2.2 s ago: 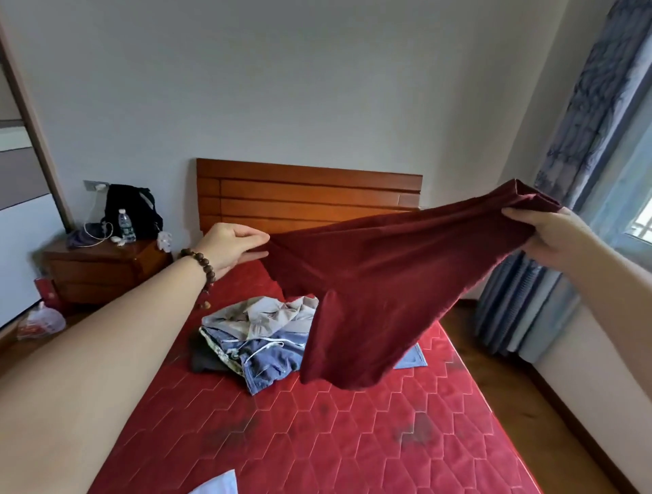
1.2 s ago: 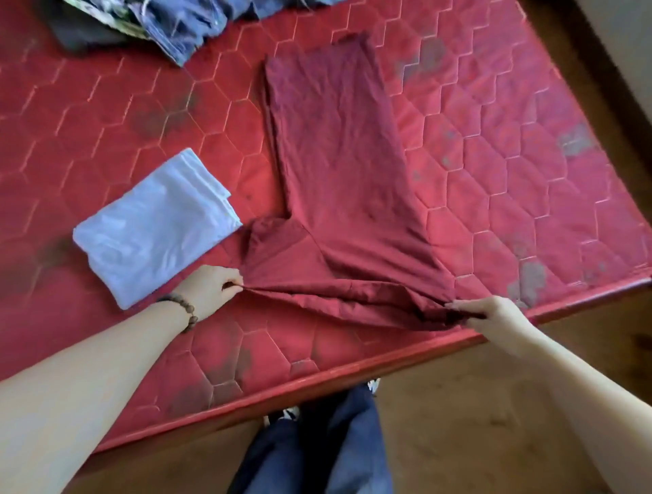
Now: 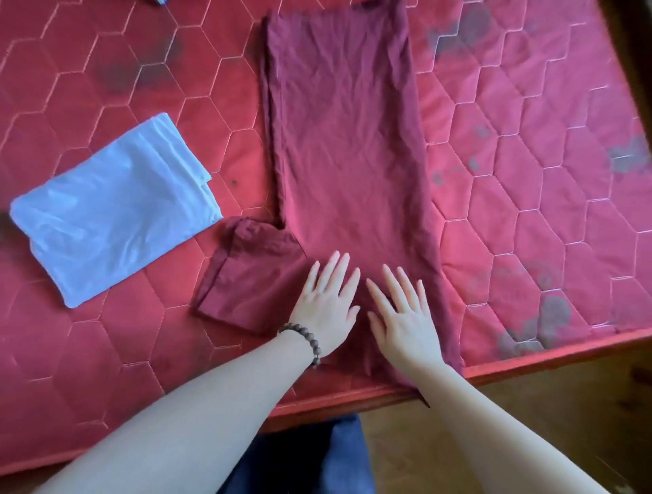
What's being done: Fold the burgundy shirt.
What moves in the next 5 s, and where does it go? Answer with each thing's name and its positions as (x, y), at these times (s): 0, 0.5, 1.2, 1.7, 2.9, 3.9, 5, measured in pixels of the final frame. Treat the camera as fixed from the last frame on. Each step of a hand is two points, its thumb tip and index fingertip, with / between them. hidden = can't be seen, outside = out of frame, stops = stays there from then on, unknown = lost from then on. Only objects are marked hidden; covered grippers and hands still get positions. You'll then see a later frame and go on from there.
burgundy shirt: (346, 194) (352, 203) (340, 167) (344, 142) (342, 151) (351, 209) (344, 218)
left hand: (357, 303)/(356, 265) (336, 196)/(319, 165) (303, 93)/(285, 63) (301, 99)/(284, 69) (301, 99)/(285, 70) (341, 255)/(329, 218) (216, 300)/(247, 292)
right hand: (372, 313)/(370, 281) (363, 200)/(367, 170) (346, 107)/(353, 77) (289, 50)/(282, 27) (332, 99)/(334, 71) (368, 249)/(379, 214) (254, 335)/(269, 290)

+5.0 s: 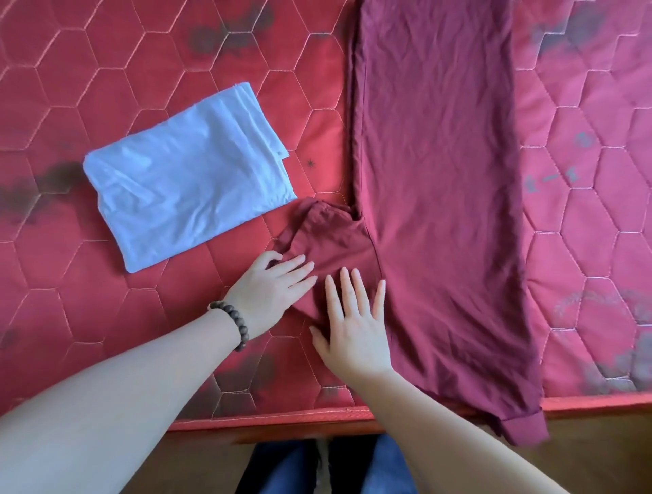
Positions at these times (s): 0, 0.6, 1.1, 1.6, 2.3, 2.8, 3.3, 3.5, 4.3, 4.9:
burgundy shirt: (433, 214) (439, 196) (440, 197) (444, 187) (440, 192) (442, 201) (442, 194) (447, 156) (439, 162) (441, 161)
left hand: (284, 285)/(311, 281) (390, 201)/(386, 189) (373, 199)/(370, 191) (394, 197)/(396, 182) (400, 239)/(412, 205) (368, 272)/(407, 245) (408, 291)/(432, 281) (412, 203)/(416, 234) (407, 183)/(397, 196) (420, 194)/(421, 192)
right hand: (315, 329)/(333, 282) (441, 241)/(426, 243) (450, 222)/(454, 231) (413, 253)/(428, 219) (396, 324)/(412, 280) (541, 282)/(498, 254) (537, 307)/(482, 306) (505, 225)/(494, 240) (510, 191)/(515, 211) (510, 150)/(524, 152)

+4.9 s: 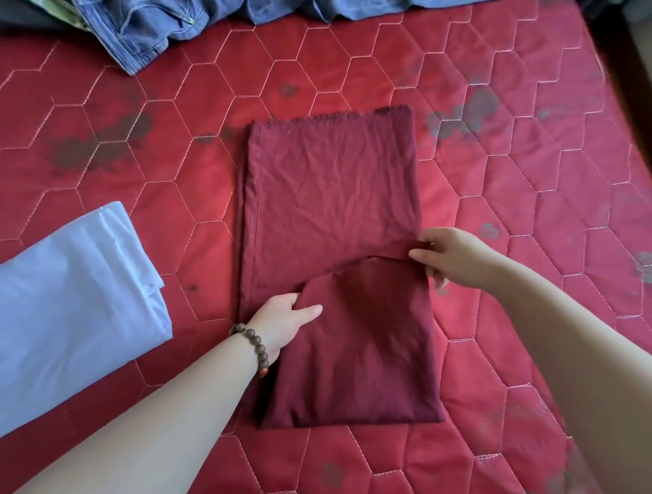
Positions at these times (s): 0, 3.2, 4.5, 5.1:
burgundy shirt: (341, 270) (332, 214) (331, 231) (331, 236)
left hand: (322, 308)/(325, 304) (255, 189)/(264, 185) (213, 221)/(250, 272) (306, 213)/(288, 178)
right hand: (412, 254)/(424, 259) (400, 176)/(405, 181) (405, 199)/(421, 195) (352, 194)/(349, 164)

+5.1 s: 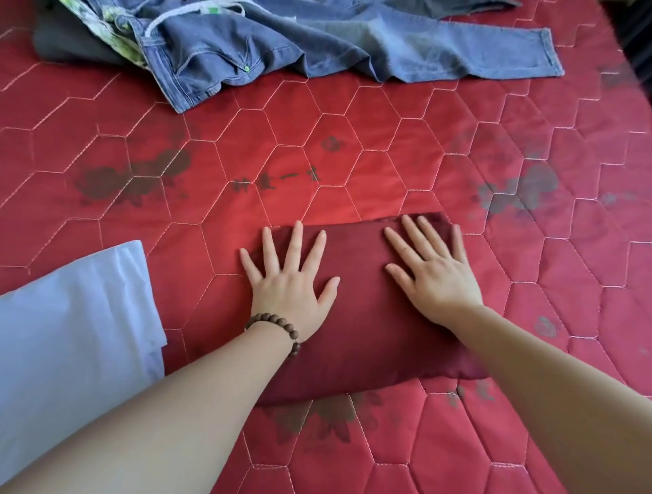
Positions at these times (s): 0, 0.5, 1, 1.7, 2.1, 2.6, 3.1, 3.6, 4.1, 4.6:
burgundy shirt: (362, 311) (354, 304) (357, 304) (319, 345) (334, 442) stops
folded white garment: (71, 341) (71, 341) (71, 341) (71, 341) (97, 343) (133, 353) (296, 332) (339, 330) (334, 338) (329, 353)
left hand: (335, 278)/(320, 236) (319, 276)/(310, 236) (297, 326)/(297, 288) (213, 383)/(213, 343) outside outside (100, 391)/(103, 330) (255, 377)/(250, 330) (308, 347)/(308, 302) (305, 341)/(293, 289)
right hand: (390, 263)/(389, 229) (370, 343)/(360, 300) (416, 306)/(421, 272) (372, 364)/(381, 323) (99, 369)/(106, 308) (84, 359)/(106, 296) (313, 342)/(304, 311) (404, 352)/(423, 314) (339, 329)/(345, 283) (342, 319)/(348, 275)

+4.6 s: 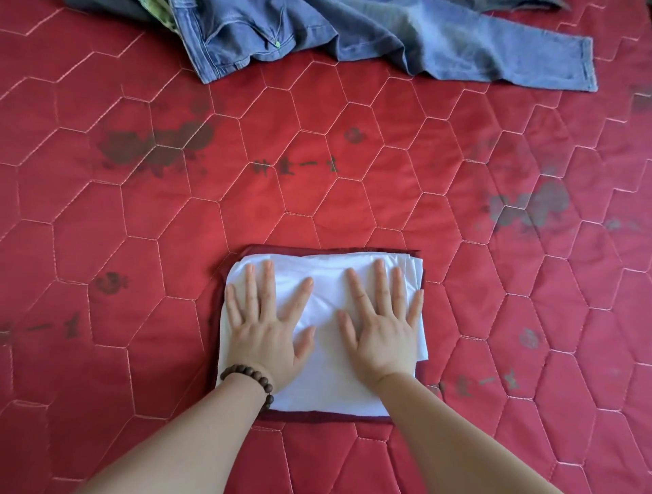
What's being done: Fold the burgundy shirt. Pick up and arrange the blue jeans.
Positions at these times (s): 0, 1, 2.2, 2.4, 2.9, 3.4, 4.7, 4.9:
burgundy shirt: (326, 418) (267, 439) (156, 279) (138, 253) (138, 253) (138, 253) hidden hidden
folded white garment: (324, 334) (304, 336) (196, 343) stops
blue jeans: (351, 31) (351, 31) (351, 31) (351, 31) (351, 31) (330, 27) (420, 57) outside
left hand: (307, 325)/(302, 275) (217, 330)/(202, 282) (116, 234)/(91, 188) (129, 192)/(101, 148) (148, 140)/(116, 110) (154, 149)/(121, 117) outside unknown
right hand: (344, 309)/(355, 269) (319, 332)/(341, 295) (209, 215)/(222, 179) (210, 211)/(226, 178) (210, 215)/(226, 183) (195, 79)/(203, 44) unknown

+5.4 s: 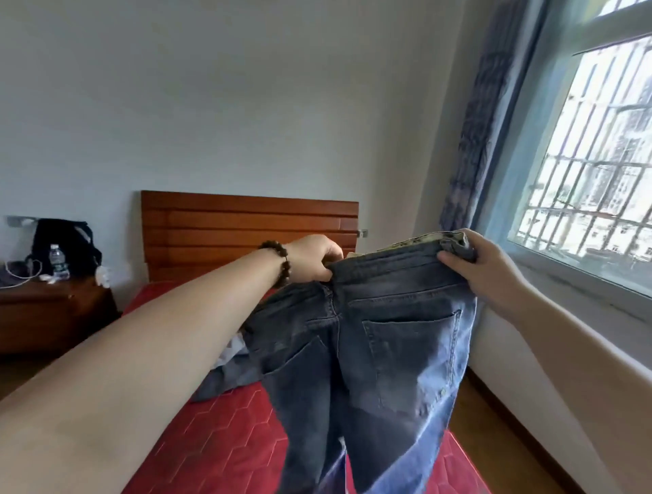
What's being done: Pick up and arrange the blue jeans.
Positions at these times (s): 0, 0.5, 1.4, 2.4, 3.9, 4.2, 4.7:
blue jeans: (372, 367) (379, 357) (339, 315) (381, 334) (405, 344) (427, 345) (417, 321)
left hand: (327, 275)/(338, 278) (373, 233)/(401, 241) (294, 174)/(306, 173) (364, 226)/(369, 222) (459, 190)/(441, 209) (467, 211)/(449, 198) (445, 177)/(425, 159)
right hand: (434, 251)/(438, 245) (443, 263)/(430, 256) (377, 217)/(378, 221) (417, 255)/(417, 236) (470, 219)/(452, 217) (504, 198)/(497, 185) (547, 207)/(536, 195)

